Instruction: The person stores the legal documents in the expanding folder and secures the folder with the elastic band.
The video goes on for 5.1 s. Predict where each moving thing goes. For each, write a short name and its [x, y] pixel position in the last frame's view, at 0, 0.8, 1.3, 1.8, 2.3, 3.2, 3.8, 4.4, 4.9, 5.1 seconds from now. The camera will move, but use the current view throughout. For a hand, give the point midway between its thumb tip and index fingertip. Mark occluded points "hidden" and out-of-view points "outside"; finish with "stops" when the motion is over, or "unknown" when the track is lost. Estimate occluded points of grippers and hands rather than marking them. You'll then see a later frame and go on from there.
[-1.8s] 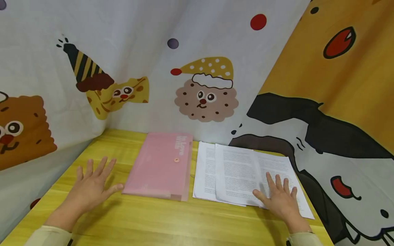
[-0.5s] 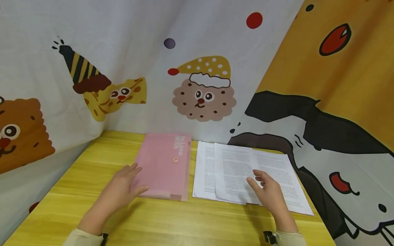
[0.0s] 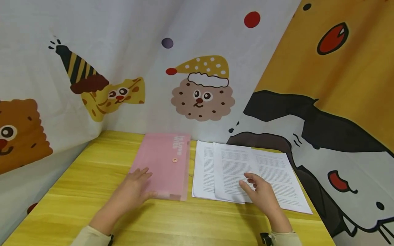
pink expanding folder: [160, 165] [160, 165] [160, 165] [160, 165] [160, 165] [158, 164] [159, 163] [161, 163] [155, 162] [148, 165]
left hand: [154, 185] [184, 169] [189, 164] [190, 165] [187, 167] [186, 162] [181, 165] [171, 148] [148, 141] [143, 148]
right hand: [244, 178] [231, 181] [230, 184] [226, 185] [225, 187] [224, 187] [225, 188] [228, 188] stops

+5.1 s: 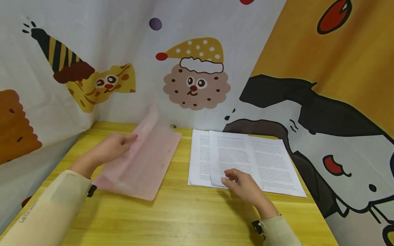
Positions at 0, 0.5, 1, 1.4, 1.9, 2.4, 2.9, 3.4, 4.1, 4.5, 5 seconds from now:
pink expanding folder: [140, 157] [131, 160] [125, 164] [144, 162] [151, 164] stops
left hand: [136, 140] [126, 143] [121, 144] [132, 142] [139, 144] [138, 144] [141, 144] stops
right hand: [225, 177] [225, 178] [225, 178] [240, 168] [270, 142] [262, 143] [252, 152] [248, 157] stops

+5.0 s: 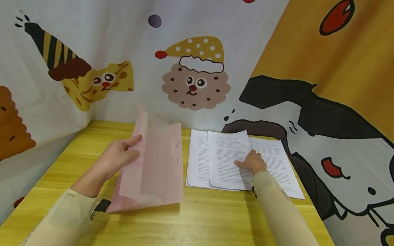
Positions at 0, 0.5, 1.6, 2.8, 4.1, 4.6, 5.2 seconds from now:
white printed document: [230, 159] [230, 159] [233, 161] [235, 162] [214, 143] [204, 148] [202, 147]
right hand: [247, 160] [247, 159] [255, 160] [253, 153] [234, 139] [225, 140] [222, 140]

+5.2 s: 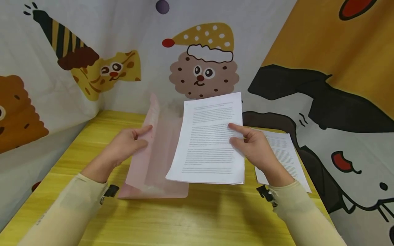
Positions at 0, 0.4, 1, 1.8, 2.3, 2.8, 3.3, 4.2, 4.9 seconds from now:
white printed document: [210, 139] [204, 144] [191, 149] [176, 154] [176, 155] [171, 154] [165, 155] [168, 154] [168, 154]
left hand: [149, 134] [152, 136] [153, 136] [157, 138] [158, 138] [161, 139] [160, 137] [156, 136] [156, 136]
right hand: [230, 132] [222, 136] [210, 138] [188, 144] [193, 148] [184, 149] [175, 148] [195, 150] [272, 148]

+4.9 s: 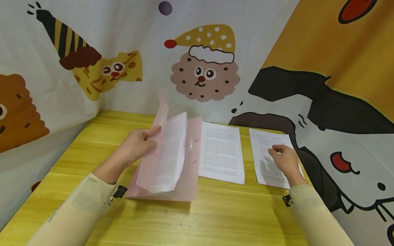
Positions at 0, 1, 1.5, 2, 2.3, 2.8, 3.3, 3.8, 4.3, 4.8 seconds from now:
white printed document: [220, 152] [217, 152] [216, 152] [222, 158] [233, 152] [234, 143] [223, 157] [222, 165] [215, 157] [208, 149]
right hand: [272, 149] [235, 149] [235, 144] [236, 154] [247, 148] [253, 137] [239, 149] [237, 152] [229, 144] [220, 137]

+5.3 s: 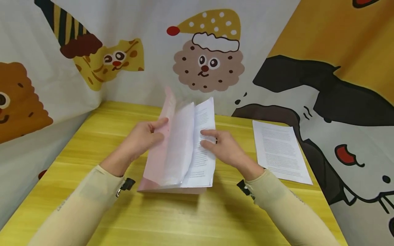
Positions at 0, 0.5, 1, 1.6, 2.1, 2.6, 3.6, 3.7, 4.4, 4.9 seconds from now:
white printed document: [280, 150] [280, 150] [280, 150] [280, 150] [277, 150] [277, 149] [274, 154] [274, 154] [271, 153] [261, 158]
right hand: [203, 136] [205, 143] [204, 147] [221, 144] [291, 145] [294, 157] [293, 159] [293, 159] [297, 152] [278, 156]

